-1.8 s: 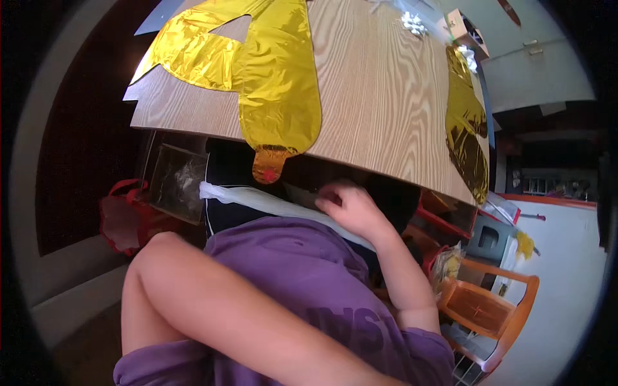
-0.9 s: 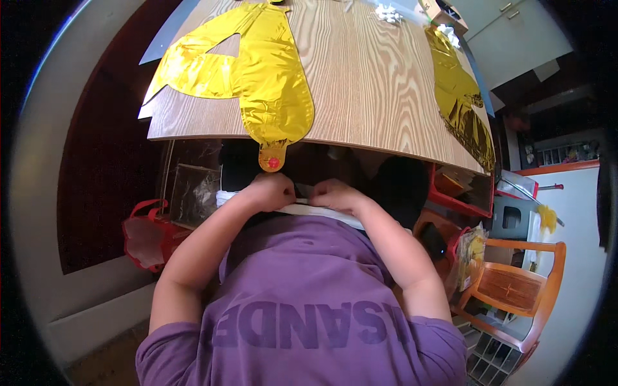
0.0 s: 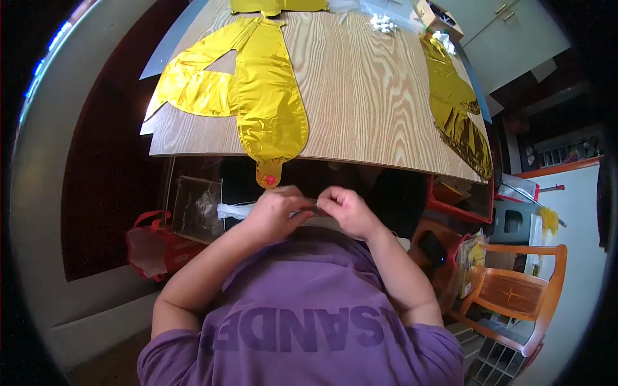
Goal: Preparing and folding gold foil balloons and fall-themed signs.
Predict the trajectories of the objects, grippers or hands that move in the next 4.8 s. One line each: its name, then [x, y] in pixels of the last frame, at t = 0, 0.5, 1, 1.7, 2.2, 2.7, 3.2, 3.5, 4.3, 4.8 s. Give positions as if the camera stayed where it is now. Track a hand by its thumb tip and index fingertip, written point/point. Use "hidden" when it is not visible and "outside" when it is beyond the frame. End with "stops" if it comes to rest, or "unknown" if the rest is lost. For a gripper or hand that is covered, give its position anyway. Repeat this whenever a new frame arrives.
white ribbon strip: [312, 203] [311, 206] [325, 224] [305, 190] [343, 190] [321, 186] [351, 204] [347, 207] [357, 211] [346, 185]
left hand: [308, 213]/[311, 204] [288, 212]/[290, 210] [313, 238]/[320, 234] [305, 201]/[316, 195] [311, 203]/[323, 198] [321, 208]/[331, 206] [327, 230]/[332, 225] [328, 229]/[334, 226] [332, 215]/[336, 212] [334, 196]/[336, 196]
right hand: [320, 201]/[318, 204] [327, 205]/[320, 208] [330, 219]/[334, 214] [326, 218]/[331, 217] [355, 179]/[359, 179] [328, 203]/[332, 203] [350, 195]/[351, 195] [338, 189]/[342, 191] [351, 205]/[357, 205] [350, 210]/[356, 213]

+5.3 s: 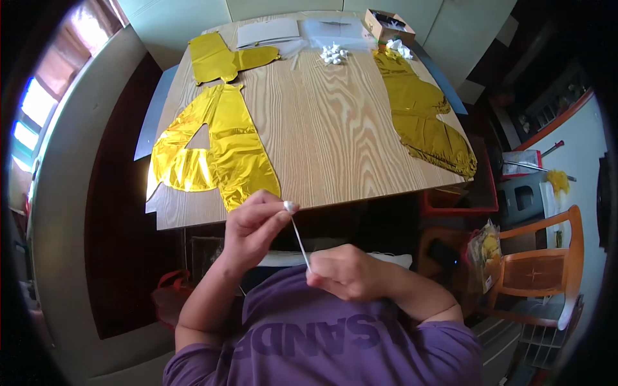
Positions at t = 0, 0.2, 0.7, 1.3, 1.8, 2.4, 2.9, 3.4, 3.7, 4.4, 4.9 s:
white ribbon strip: [293, 214] [315, 251] [330, 259] [327, 246] [294, 222] [317, 231] [314, 222] [312, 224] [317, 220] [321, 149] hidden
left hand: [303, 241]/[305, 241] [314, 259]/[317, 259] [315, 257]/[321, 254] [313, 252]/[320, 248] [298, 235]/[307, 233] [312, 238]/[317, 236] [306, 227]/[314, 225] [315, 233]/[316, 230] [317, 227]/[320, 229] [297, 181]/[307, 179] [288, 204]/[295, 197]
right hand: [314, 268]/[317, 267] [319, 243]/[323, 241] [321, 235]/[327, 233] [317, 228]/[323, 229] [307, 247]/[315, 245] [319, 220]/[322, 219] [319, 236]/[319, 209] [319, 225]/[332, 220] [325, 224]/[319, 203] [329, 143]/[333, 138] [338, 61]/[341, 63]

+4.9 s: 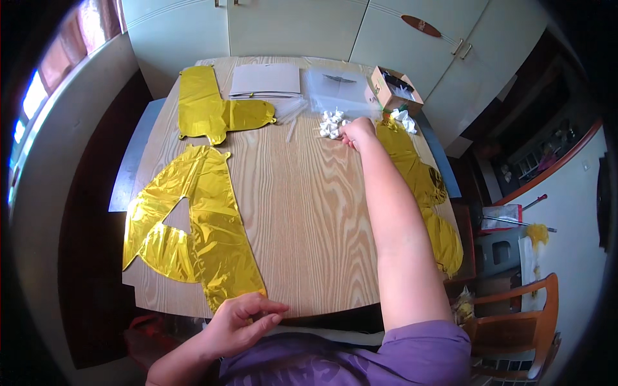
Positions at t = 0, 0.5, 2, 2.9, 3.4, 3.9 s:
white ribbon strip: hidden hidden [277, 320] [280, 363] [282, 368] [303, 372]
left hand: [277, 318]/[284, 309] [270, 368]/[273, 360] [270, 320]/[270, 316] [268, 369]/[269, 371] [275, 371]/[283, 367] [284, 380]/[290, 383]
right hand: [342, 130]/[344, 133] [329, 346]/[331, 344] [285, 325]/[286, 321] [287, 361]/[287, 358] [294, 379]/[295, 374] [300, 373]/[304, 371]

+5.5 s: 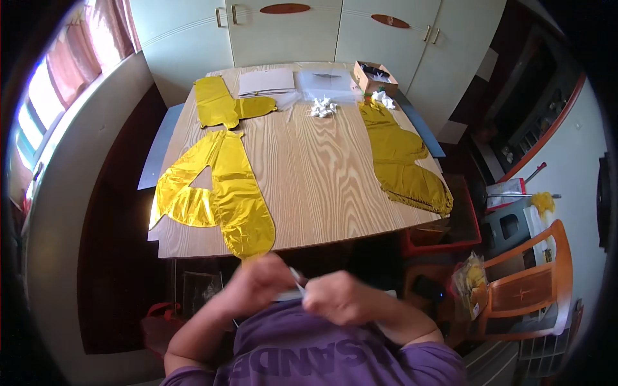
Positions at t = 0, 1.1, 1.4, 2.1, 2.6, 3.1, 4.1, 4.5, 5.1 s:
white ribbon strip: [297, 281] [296, 263] [290, 256] [319, 288] [298, 253] [302, 261] [304, 258] [314, 269] [319, 263]
left hand: [291, 283]/[296, 281] [293, 266]/[295, 266] [289, 259]/[292, 258] [313, 294]/[318, 295] [296, 258]/[304, 257] [298, 266]/[310, 262] [300, 264]/[310, 261] [309, 271]/[319, 277] [311, 267]/[319, 266]
right hand: [304, 305]/[310, 303] [307, 303]/[308, 302] [307, 298]/[311, 295] [310, 256]/[315, 257] [301, 279]/[308, 279] [303, 253]/[308, 257] [309, 274]/[307, 266] [326, 278]/[316, 262] [323, 268]/[324, 254]

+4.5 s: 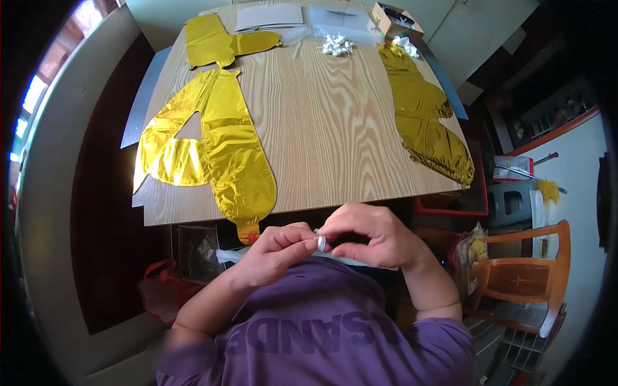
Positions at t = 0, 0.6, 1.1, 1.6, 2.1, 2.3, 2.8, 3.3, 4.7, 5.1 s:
white ribbon strip: [322, 243] [329, 240] [351, 72] hidden hidden hidden hidden hidden hidden hidden
gold foil letter A balloon: [214, 145] [214, 145] [214, 145] [214, 145] [214, 145] [221, 144] [218, 144] [217, 138] [203, 121] [175, 108]
left hand: [314, 244]/[326, 251] [319, 243]/[328, 242] [290, 171]/[296, 166] [254, 193]/[240, 154] [246, 240]/[250, 217] [252, 240]/[261, 221] [231, 230]/[232, 220] [230, 201]/[231, 203] [212, 143]/[189, 82] [141, 107]/[142, 113]
right hand: [335, 256]/[324, 237] [335, 249]/[337, 232] [348, 70]/[353, 70] [356, 63]/[358, 63] [293, 230]/[296, 222] [280, 230]/[276, 232] [272, 218]/[267, 216] [267, 203]/[270, 195] [240, 145]/[239, 124] [235, 156]/[225, 113]

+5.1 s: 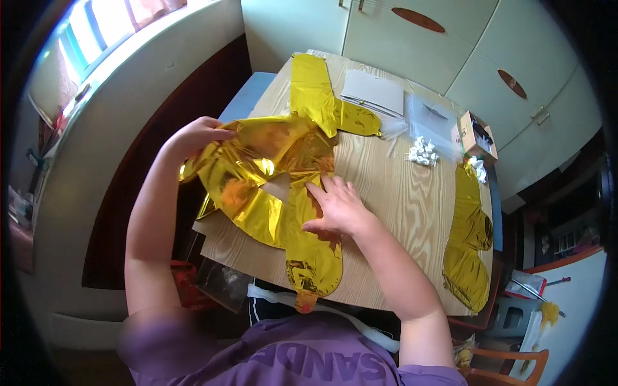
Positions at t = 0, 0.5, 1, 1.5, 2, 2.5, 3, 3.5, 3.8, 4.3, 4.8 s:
gold foil letter A balloon: [263, 147] [101, 174] [294, 209] [381, 238] [357, 248] [375, 258] stops
gold foil letter B balloon: [468, 236] [468, 236] [468, 236] [468, 236] [468, 236] [460, 236] [460, 233] [469, 231] [468, 230] [561, 322] [524, 229]
left hand: [234, 135]/[231, 138] [65, 183]/[67, 196] [236, 234]/[319, 190] [328, 204]/[317, 190] [362, 249]/[377, 214] [414, 225]/[423, 206] [451, 218]/[456, 207] [453, 215]/[453, 205] [470, 218]/[476, 198] [463, 223]/[466, 190] [464, 254]/[482, 179]
right hand: [307, 229]/[312, 182] [306, 229]/[310, 181] [395, 205]/[375, 157] [432, 255]/[426, 234] [427, 250]/[437, 235] [459, 212]/[464, 219] [460, 210]/[462, 214] [506, 225]/[501, 224] [489, 220]/[486, 223] [562, 315]/[562, 308] [525, 228]/[521, 229]

